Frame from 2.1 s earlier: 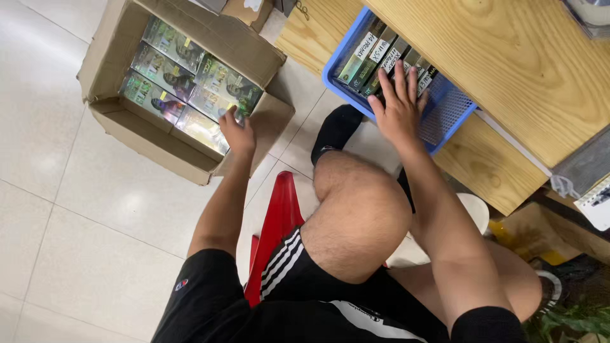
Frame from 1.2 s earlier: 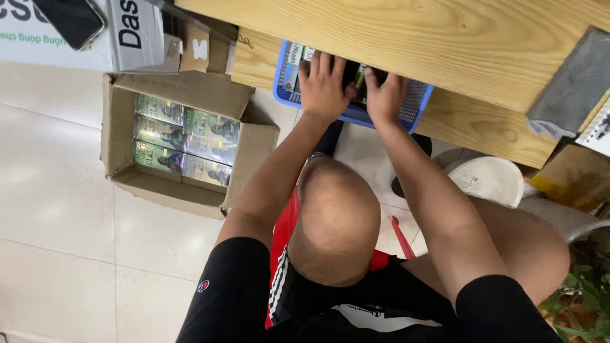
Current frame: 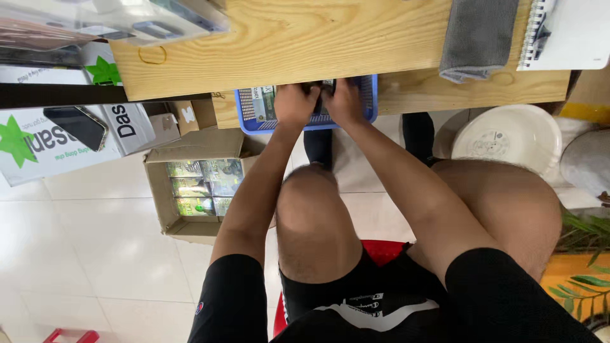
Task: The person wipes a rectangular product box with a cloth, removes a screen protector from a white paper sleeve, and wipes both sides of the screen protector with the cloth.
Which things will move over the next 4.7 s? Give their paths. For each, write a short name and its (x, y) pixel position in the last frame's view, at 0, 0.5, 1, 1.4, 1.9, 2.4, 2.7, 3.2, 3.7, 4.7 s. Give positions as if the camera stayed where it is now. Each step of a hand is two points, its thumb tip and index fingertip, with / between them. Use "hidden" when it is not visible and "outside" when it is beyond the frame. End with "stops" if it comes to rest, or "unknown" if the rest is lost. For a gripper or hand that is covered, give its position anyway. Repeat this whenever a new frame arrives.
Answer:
holographic King Kong Glass product box: hidden (296, 96) (290, 100) (229, 149) (277, 103) (318, 119) (329, 75) (348, 121) (340, 111) (330, 153)
gray cleaning cloth: (478, 36) (478, 36) (478, 36) (478, 36) (478, 36) (465, 30) (459, 51) (417, 132) (407, 132) (418, 163)
left hand: (317, 89)/(301, 87) (316, 93)/(309, 80) (283, 104)/(267, 78) (235, 172)/(209, 154) (275, 160)/(250, 97) (299, 175)/(333, 95) (291, 113)/(313, 71) (317, 129)/(359, 98) (308, 125)/(346, 89) (284, 167)/(343, 110)
right hand: (325, 90)/(333, 61) (317, 85)/(324, 68) (319, 85)/(331, 60) (302, 95)/(318, 59) (327, 116)/(332, 103) (425, 84)/(443, 27) (447, 62)/(441, 51) (431, 96)/(431, 80) (405, 113)/(409, 95) (480, 112)/(406, 111)

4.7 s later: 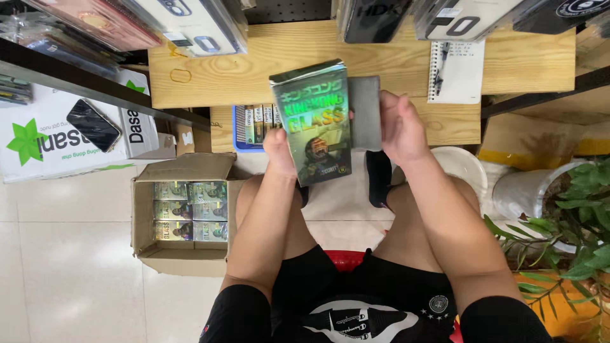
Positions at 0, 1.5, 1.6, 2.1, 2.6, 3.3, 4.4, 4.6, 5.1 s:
holographic King Kong Glass product box: (314, 123) (343, 138) (345, 138) (341, 119) (350, 147) (348, 135) (280, 109) (282, 108) (329, 143)
gray cleaning cloth: (366, 112) (398, 79) (400, 80) (354, 130) (368, 93) (391, 100) (319, 150) (337, 148) (347, 89)
left hand: (282, 128)/(323, 97) (323, 132)/(347, 96) (329, 141)/(342, 93) (349, 151)/(332, 91) (350, 171)/(350, 107) (342, 160)/(349, 101) (252, 88)/(246, 76) (246, 91)/(247, 76) (302, 103)/(326, 86)
right hand: (404, 99)/(363, 105) (400, 100)/(405, 96) (409, 98)/(414, 92) (373, 175)/(349, 147) (386, 125)/(371, 102) (403, 102)/(387, 100) (344, 171)/(328, 153) (352, 151)/(340, 135) (360, 110)/(362, 85)

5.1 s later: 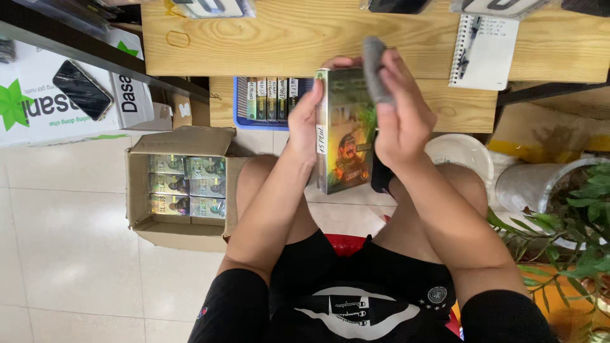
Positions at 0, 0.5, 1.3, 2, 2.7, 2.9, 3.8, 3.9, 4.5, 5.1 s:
holographic King Kong Glass product box: (345, 130) (322, 107) (353, 131) (326, 115) (316, 92) (327, 97) (328, 114) (338, 124) (327, 109) (346, 140)
gray cleaning cloth: (376, 71) (333, 135) (349, 87) (323, 152) (366, 134) (372, 127) (329, 150) (342, 132) (330, 164) (348, 96)
left hand: (319, 83)/(347, 65) (286, 65)/(315, 53) (334, 76)/(344, 64) (298, 57)/(315, 80) (289, 62)/(284, 49) (306, 59)/(301, 44) (284, 62)/(322, 61) (302, 69)/(339, 74) (290, 52)/(331, 48) (333, 75)/(367, 83)
right hand: (382, 94)/(389, 66) (323, 161)/(310, 145) (363, 105)/(356, 81) (331, 175)/(317, 161) (379, 113)/(374, 121) (381, 103)/(383, 121) (322, 162)/(304, 159) (329, 136)/(315, 138) (324, 172)/(308, 167) (353, 107)/(345, 90)

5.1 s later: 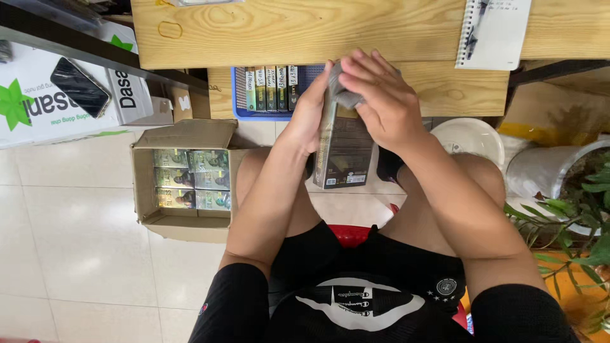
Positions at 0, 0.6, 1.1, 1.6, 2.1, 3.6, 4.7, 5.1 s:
holographic King Kong Glass product box: (345, 131) (317, 106) (346, 111) (313, 75) (310, 74) (348, 82) stops
gray cleaning cloth: (345, 86) (311, 156) (386, 75) (333, 99) (342, 100) (413, 47) (405, 24) (405, 24)
left hand: (329, 63)/(366, 70) (298, 49)/(327, 52) (313, 59)/(337, 60) (255, 59)/(278, 46) (249, 78)/(269, 49) (372, 122)/(328, 44) (371, 96)/(360, 47) (372, 98)/(382, 56)
right hand: (351, 96)/(342, 79) (317, 154)/(306, 151) (397, 69)/(392, 46) (335, 119)/(329, 103) (348, 128)/(345, 100) (441, 22)/(447, 29) (369, 83)/(369, 62) (379, 92)/(382, 43)

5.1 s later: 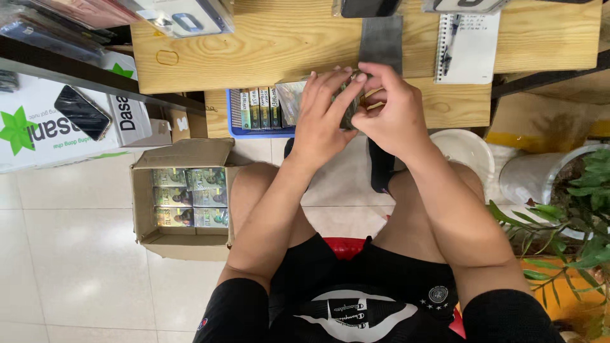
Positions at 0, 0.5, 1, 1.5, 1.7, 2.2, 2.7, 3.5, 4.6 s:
holographic King Kong Glass product box: (329, 99) (344, 97) (342, 93) (339, 100) (343, 104) (329, 86) (281, 79) (218, 71) (214, 67)
stack of screen protectors in white sleeves: hidden hidden (337, 94) (335, 96) (341, 109) (336, 94) (332, 83) (329, 71) (299, 38)
left hand: (357, 114)/(361, 76) (359, 122)/(338, 88) (350, 120)/(320, 61) (358, 118)/(316, 81) (363, 119)/(314, 85) (318, 112)/(316, 52) (323, 75)/(327, 40) (246, 88)/(188, 55) (319, 47)/(258, 20)
right hand: (363, 108)/(362, 65) (377, 97)/(351, 103) (363, 113)/(354, 115) (346, 127)/(340, 111) (366, 115)/(351, 105) (365, 83)/(358, 65) (357, 57)/(331, 54) (361, 51)/(362, 51) (300, 53)/(310, 36)

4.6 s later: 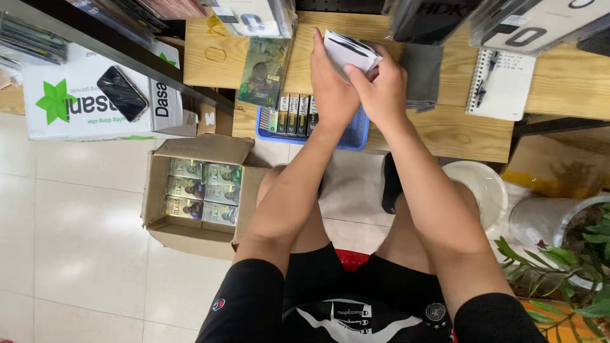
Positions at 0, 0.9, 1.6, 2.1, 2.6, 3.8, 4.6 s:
stack of screen protectors in white sleeves: (351, 55) (319, 65) (322, 64) (322, 65) (323, 63) (318, 62) (324, 72)
left hand: (367, 67)/(315, 34) (343, 60)/(287, 47) (284, 88)/(259, 62) (277, 91)/(286, 57) (320, 82)/(305, 60) (323, 86)/(307, 64) (319, 68)/(291, 49)
right hand: (349, 69)/(361, 56) (327, 98)/(330, 72) (331, 89)/(334, 72) (333, 90)/(336, 78) (336, 95)/(336, 82) (328, 95)/(334, 77) (340, 104)/(339, 91)

